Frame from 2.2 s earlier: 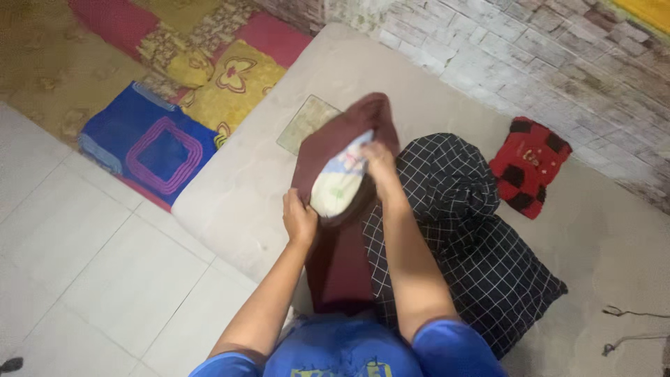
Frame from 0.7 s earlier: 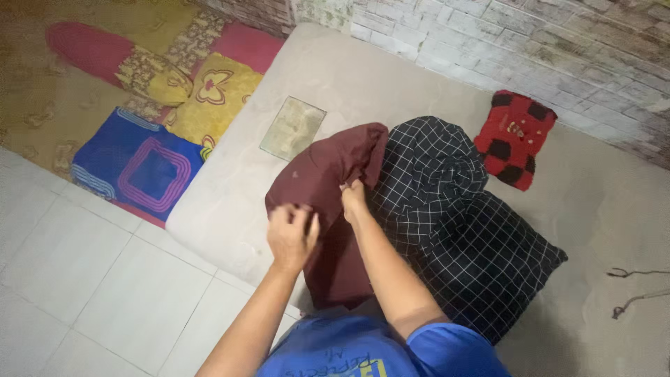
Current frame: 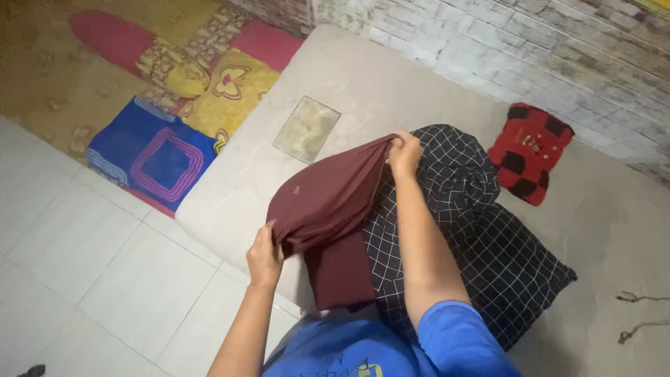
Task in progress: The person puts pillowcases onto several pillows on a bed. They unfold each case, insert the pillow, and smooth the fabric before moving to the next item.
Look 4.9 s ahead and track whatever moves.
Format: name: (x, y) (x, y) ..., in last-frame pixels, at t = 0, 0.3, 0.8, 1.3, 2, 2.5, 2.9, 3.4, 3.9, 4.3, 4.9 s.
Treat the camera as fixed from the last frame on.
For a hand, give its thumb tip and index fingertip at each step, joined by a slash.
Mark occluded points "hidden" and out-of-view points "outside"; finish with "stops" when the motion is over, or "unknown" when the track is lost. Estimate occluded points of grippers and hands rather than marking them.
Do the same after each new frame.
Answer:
pillow in maroon pillowcase: (329, 195) (331, 201) (339, 180) (345, 196) (389, 233) (383, 232) (384, 225) (386, 225) (383, 228) (386, 230) (385, 211)
left hand: (282, 239)/(277, 219) (286, 248)/(274, 226) (287, 215)/(279, 189) (320, 238)/(320, 200) (335, 259)/(339, 245) (348, 269)/(344, 275) (351, 261)/(352, 267) (364, 264)/(361, 270) (369, 267)/(365, 279) (366, 266)/(367, 277) (331, 244)/(351, 248)
right hand: (397, 144)/(390, 141) (392, 160)/(403, 153) (352, 236)/(335, 222) (379, 188)/(390, 190) (468, 260)/(474, 250) (444, 290)/(455, 291) (453, 300)/(451, 295) (448, 271)/(451, 269) (457, 275)/(458, 273) (447, 257)/(450, 274) (425, 204)/(427, 218)

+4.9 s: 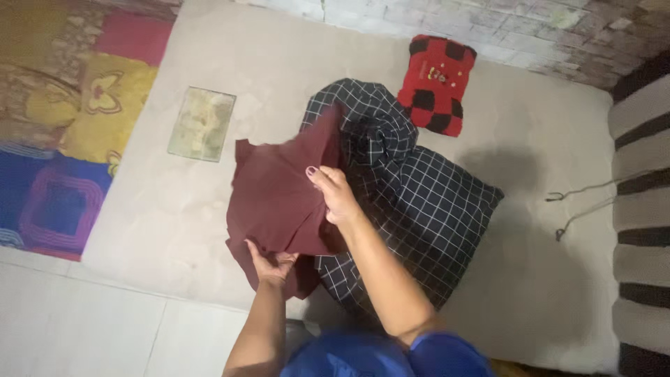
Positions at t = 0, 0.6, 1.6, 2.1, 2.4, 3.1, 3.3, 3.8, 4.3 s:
pillow in maroon pillowcase: (285, 193) (315, 211) (331, 206) (325, 202) (303, 204) (300, 198) (300, 200) (261, 216) (59, 252)
left hand: (246, 241)/(275, 236) (278, 242)/(288, 243) (260, 228)/(234, 229) (248, 213)/(247, 211) (217, 232)/(215, 230) (230, 203)/(218, 202) (234, 198)/(221, 205) (176, 214)/(178, 215) outside
right hand: (308, 178)/(314, 192) (391, 237)/(390, 236) (436, 196)/(439, 191) (385, 224)/(401, 223) (379, 224)/(384, 220) (392, 232)/(396, 236) (387, 219)/(394, 225) (355, 222)/(360, 228) (175, 217)/(189, 218)

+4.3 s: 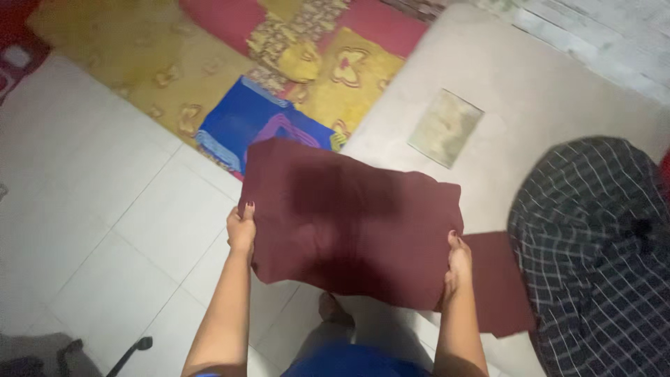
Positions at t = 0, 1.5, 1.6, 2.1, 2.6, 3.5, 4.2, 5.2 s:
pillow in maroon pillowcase: (351, 222) (254, 116) (256, 113) (336, 134) stops
black grid-patterned pillow and bedding: (602, 246) (602, 246) (602, 246) (602, 246) (602, 246) (602, 246) (572, 267) (657, 276)
left hand: (251, 205)/(251, 207) (230, 125)/(229, 115) (233, 125)/(230, 116) (276, 145)/(282, 135) (364, 220)/(371, 211) (516, 243)/(522, 238) (535, 264)/(540, 254) (568, 228)/(553, 254)
right hand: (453, 232)/(447, 233) (297, 154)/(312, 152) (292, 156)/(308, 156) (322, 170)/(335, 170) (415, 273)/(424, 265) (552, 351)/(562, 345) (620, 278)/(633, 298) (633, 253)/(637, 240)

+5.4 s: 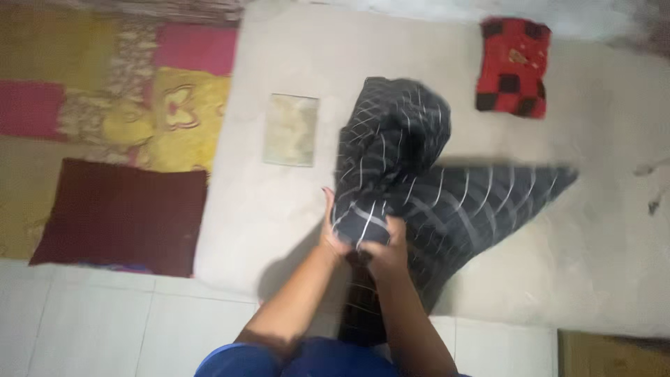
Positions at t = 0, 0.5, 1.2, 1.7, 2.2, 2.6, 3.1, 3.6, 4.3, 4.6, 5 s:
black grid-patterned pillow and bedding: (419, 199) (152, 222) (149, 213) (129, 210) (121, 209) stops
red and black Mickey cushion: (513, 67) (513, 67) (513, 67) (513, 67) (513, 67) (513, 67) (513, 67) (525, 56) (451, 191) (404, 178) (299, 171)
left hand: (323, 183)/(374, 190) (67, 233)/(93, 224) (124, 226)/(110, 231) (158, 203)/(129, 201) (329, 169)/(314, 151) (435, 149)/(423, 128) (455, 133)/(447, 97) (449, 126)/(443, 90) (440, 170)/(438, 168) (390, 182)/(394, 177) (287, 189)/(292, 176)
right hand: (361, 239)/(370, 222) (51, 297)/(48, 294) (151, 223)/(152, 210) (208, 200)/(214, 184) (377, 176)/(381, 169) (493, 149)/(487, 149) (504, 115)/(493, 124) (501, 93)/(499, 109) (428, 244)/(432, 263) (433, 245)/(424, 244) (373, 223)/(388, 221)

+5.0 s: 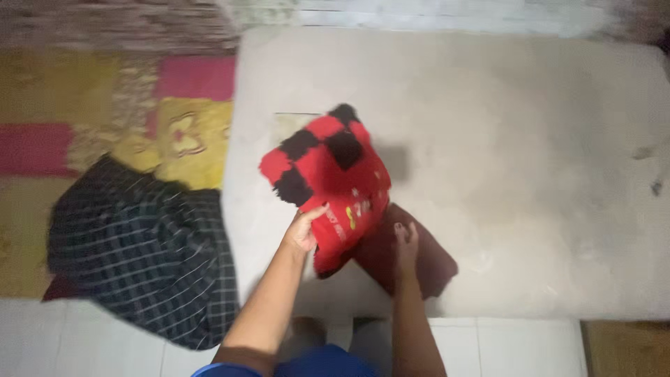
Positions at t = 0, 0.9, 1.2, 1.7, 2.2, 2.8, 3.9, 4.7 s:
black grid-patterned pillow and bedding: (144, 251) (144, 251) (144, 251) (144, 251) (144, 251) (144, 251) (135, 248) (129, 231)
red and black Mickey cushion: (330, 188) (273, 217) (227, 210) (164, 141) (181, 142) (188, 141) stops
left hand: (325, 206)/(324, 193) (236, 245)/(236, 229) (177, 217)/(182, 203) (112, 183)/(98, 180) (144, 211)/(136, 192) (144, 216)/(140, 202) (88, 218)/(80, 191) (31, 189)/(22, 184)
right hand: (397, 226)/(408, 223) (290, 192)/(289, 179) (236, 201)/(241, 179) (154, 129)/(152, 108) (199, 161)/(201, 146) (202, 184)/(204, 166) (185, 255)/(198, 237) (120, 231)/(119, 206)

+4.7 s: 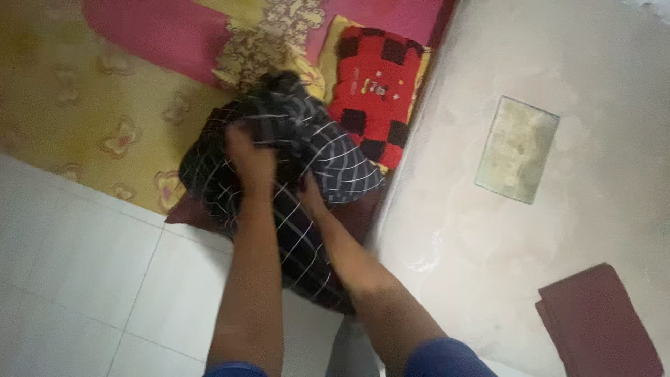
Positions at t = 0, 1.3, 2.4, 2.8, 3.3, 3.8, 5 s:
black grid-patterned pillow and bedding: (281, 183) (255, 142) (255, 142) (255, 142) hidden hidden hidden
maroon folded sheet: (597, 325) (597, 325) (610, 319) outside outside outside outside
left hand: (265, 136)/(254, 125) outside/(603, 358) outside outside outside outside outside
right hand: (297, 192)/(302, 163) outside (665, 354)/(636, 350) outside outside outside outside

